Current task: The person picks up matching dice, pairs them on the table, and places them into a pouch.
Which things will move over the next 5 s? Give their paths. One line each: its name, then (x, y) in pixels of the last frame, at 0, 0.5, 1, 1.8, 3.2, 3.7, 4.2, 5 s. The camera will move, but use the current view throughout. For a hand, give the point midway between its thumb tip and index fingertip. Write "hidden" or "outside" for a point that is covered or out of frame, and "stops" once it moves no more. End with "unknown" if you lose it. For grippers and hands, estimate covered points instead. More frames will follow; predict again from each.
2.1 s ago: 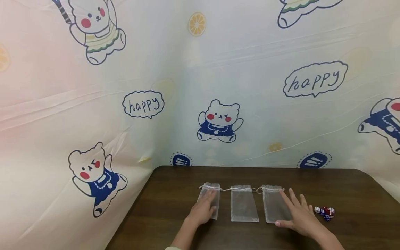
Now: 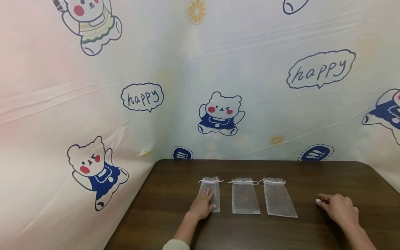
white die: (318, 201) (315, 199) (281, 191) (239, 217) (241, 221) stops
white die: (333, 203) (333, 203) (333, 203) (333, 203) (333, 203) (333, 203) (325, 195) (313, 182)
right hand: (311, 198) (309, 197) (275, 192) (232, 219) (296, 183) (325, 193) unknown

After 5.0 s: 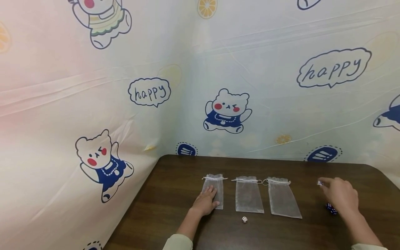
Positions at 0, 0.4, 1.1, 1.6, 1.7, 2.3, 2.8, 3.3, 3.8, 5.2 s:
sheer white drawstring pouch: (213, 192) (213, 192) (213, 192) (213, 192) (213, 192) (213, 192) (214, 190) (224, 183) (244, 200) (249, 201)
white die: (320, 183) (287, 183) (255, 215) (257, 225) stops
right hand: (315, 183) (280, 184) (250, 217) (252, 228) (252, 229) (252, 229) (249, 224) (246, 206) (250, 195) (253, 189)

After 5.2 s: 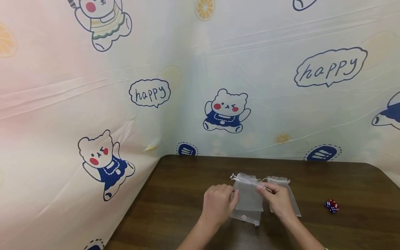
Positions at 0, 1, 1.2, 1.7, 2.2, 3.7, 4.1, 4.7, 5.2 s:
sheer white drawstring pouch: (247, 199) (245, 203) (240, 194) (236, 190) (237, 191) (237, 196) (235, 195) (228, 193) (228, 193)
white die: (257, 223) (257, 223) (257, 223) (256, 223) (256, 223) hidden hidden (231, 201) (230, 202)
left hand: (229, 194) (231, 193) (226, 187) (223, 184) (225, 186) (227, 191) (223, 187) (217, 184) (218, 185)
right hand: (252, 187) (248, 192) (248, 195) (249, 220) (252, 224) (238, 188) (245, 187) (241, 203) (238, 218)

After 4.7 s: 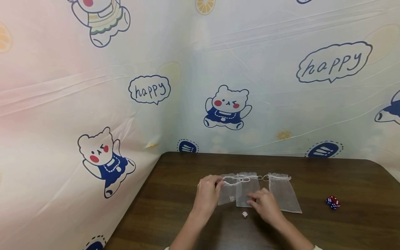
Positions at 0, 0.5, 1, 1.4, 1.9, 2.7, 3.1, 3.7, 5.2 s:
sheer white drawstring pouch: (229, 190) (229, 190) (230, 191) (231, 192) (235, 195) (239, 199) stops
white die: (245, 214) (245, 214) (248, 208) (259, 186) (264, 174) (252, 179) (244, 185) (243, 206) (245, 208)
white die: (232, 199) (231, 199) (231, 200) (232, 201) (234, 205) (239, 209) stops
left hand: (218, 182) (218, 182) (219, 183) (221, 185) (224, 188) (229, 191) stops
right hand: (242, 200) (239, 215) (243, 210) (254, 188) (261, 176) (249, 180) (240, 186) (246, 181) (254, 191)

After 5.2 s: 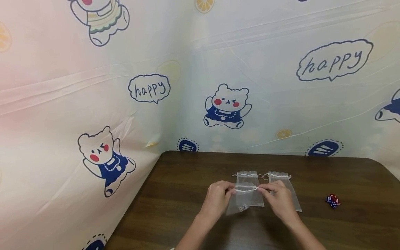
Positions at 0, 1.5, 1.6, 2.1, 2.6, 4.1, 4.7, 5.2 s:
sheer white drawstring pouch: (241, 199) (245, 197) (246, 198) (244, 197) (246, 196) (244, 196) (225, 195) (216, 192)
white die: (244, 207) (251, 203) (253, 204) (250, 203) (251, 205) (249, 203) (232, 202) (222, 200)
white die: (241, 208) (248, 205) (249, 207) (246, 205) (247, 206) (245, 204) (228, 203) (218, 202)
left hand: (230, 190) (226, 189) (225, 189) (224, 189) (222, 189) (212, 189) (196, 183) (186, 180)
right hand: (253, 189) (261, 184) (261, 184) (264, 183) (268, 183) (275, 185) (257, 188) (243, 185)

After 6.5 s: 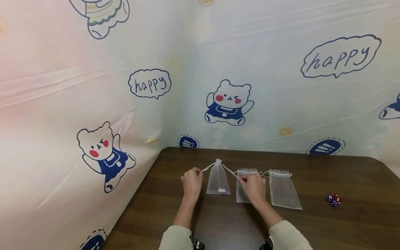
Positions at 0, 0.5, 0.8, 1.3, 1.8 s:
left hand: (196, 173) (199, 176) (201, 173) (221, 171) (241, 177)
right hand: (233, 179) (228, 183) (231, 178) (251, 172) (266, 169)

